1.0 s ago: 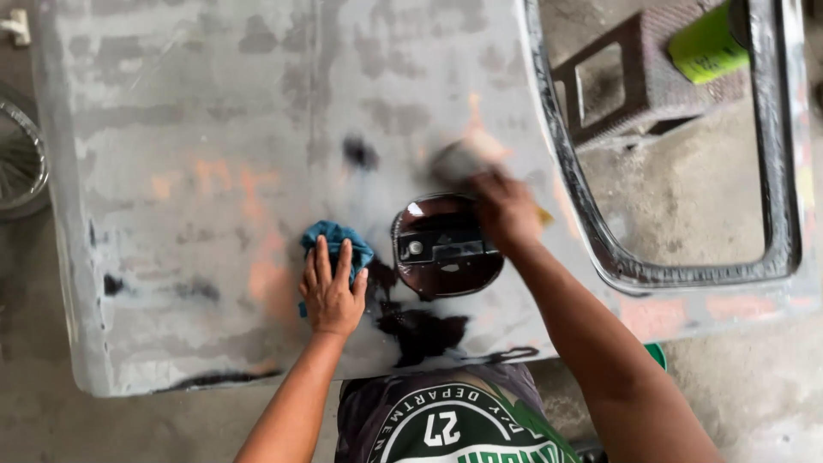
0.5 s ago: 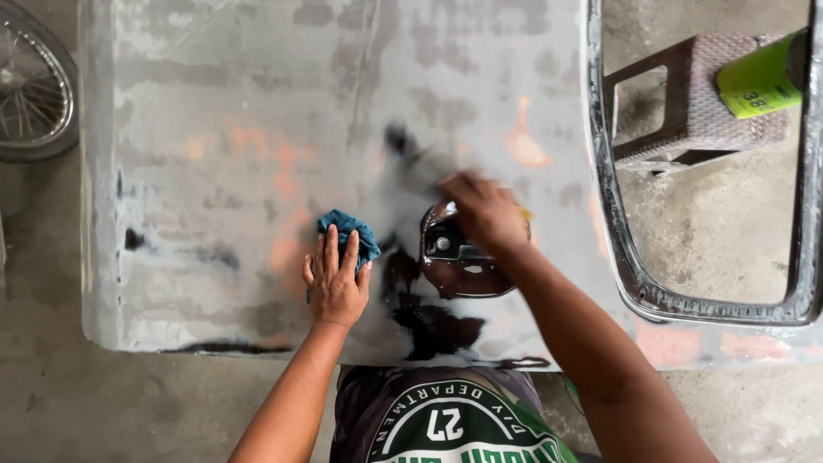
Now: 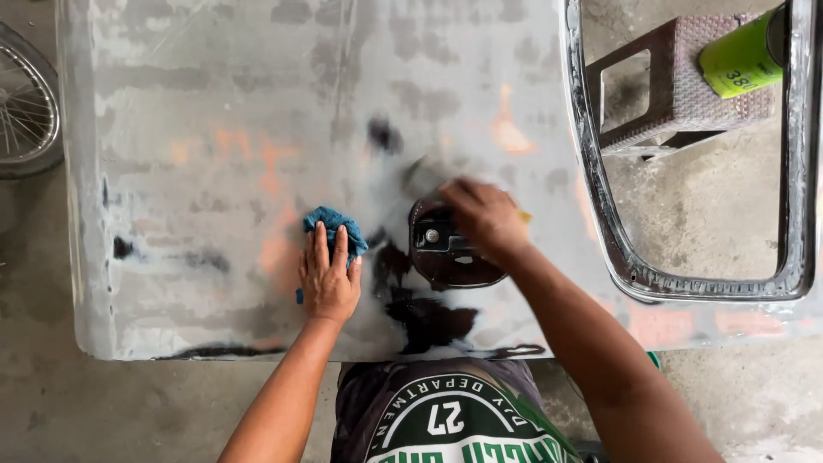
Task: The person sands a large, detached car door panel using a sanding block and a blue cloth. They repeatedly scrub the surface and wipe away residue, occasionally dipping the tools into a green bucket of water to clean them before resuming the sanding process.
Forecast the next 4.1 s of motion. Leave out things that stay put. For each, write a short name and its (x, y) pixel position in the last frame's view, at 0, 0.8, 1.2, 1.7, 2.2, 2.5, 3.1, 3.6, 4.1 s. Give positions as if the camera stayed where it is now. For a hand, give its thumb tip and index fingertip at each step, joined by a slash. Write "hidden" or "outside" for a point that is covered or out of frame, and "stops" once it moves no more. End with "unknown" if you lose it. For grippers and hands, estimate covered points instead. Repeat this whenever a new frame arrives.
dark sanding block with yellow sandpaper: (453, 193) (428, 141) (353, 294) (366, 255) (564, 323) (441, 337) (500, 306) (388, 262) (375, 256)
blue cloth: (333, 234) (267, 267) (276, 269) (280, 268) (326, 294) (378, 312) (339, 321) (222, 303) (216, 311)
left hand: (358, 258)/(341, 226) (294, 290)/(271, 265) (291, 298)/(281, 265) (292, 298)/(287, 266) (340, 315)/(334, 290) (386, 338)/(387, 311) (349, 343)/(343, 317) (235, 327)/(230, 299) (224, 336)/(224, 307)
right hand: (461, 217)/(457, 184) (421, 175)/(418, 139) (369, 296)/(346, 270) (377, 277)/(363, 243) (531, 339)/(541, 313) (450, 359)/(445, 328) (491, 333)/(502, 301) (376, 287)/(375, 255) (365, 286)/(362, 254)

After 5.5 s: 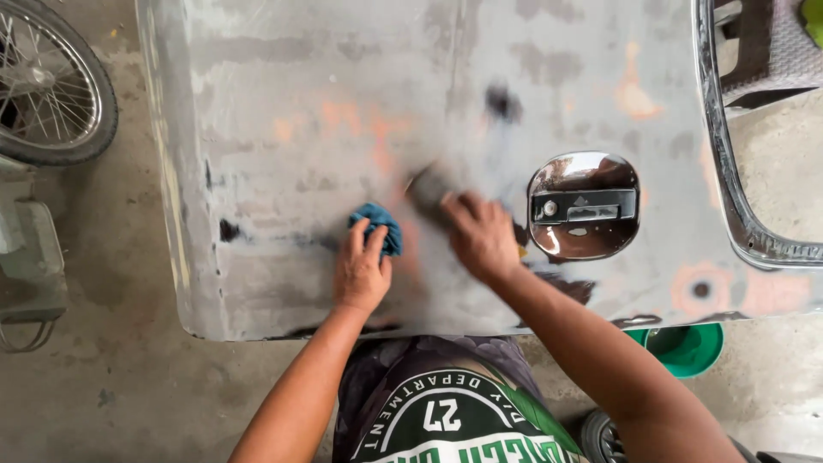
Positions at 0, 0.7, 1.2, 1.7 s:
dark sanding block with yellow sandpaper: (453, 208) (437, 239) (503, 129) (556, 99)
blue cloth: (375, 230) (345, 229) (346, 233) (346, 239)
left hand: (387, 257)/(382, 228) (361, 252)/(350, 224) (362, 257)/(351, 228) (363, 261)/(352, 233)
right hand: (463, 233)/(451, 200) (450, 249)/(426, 221) (503, 160)/(503, 118) (539, 127)/(559, 81)

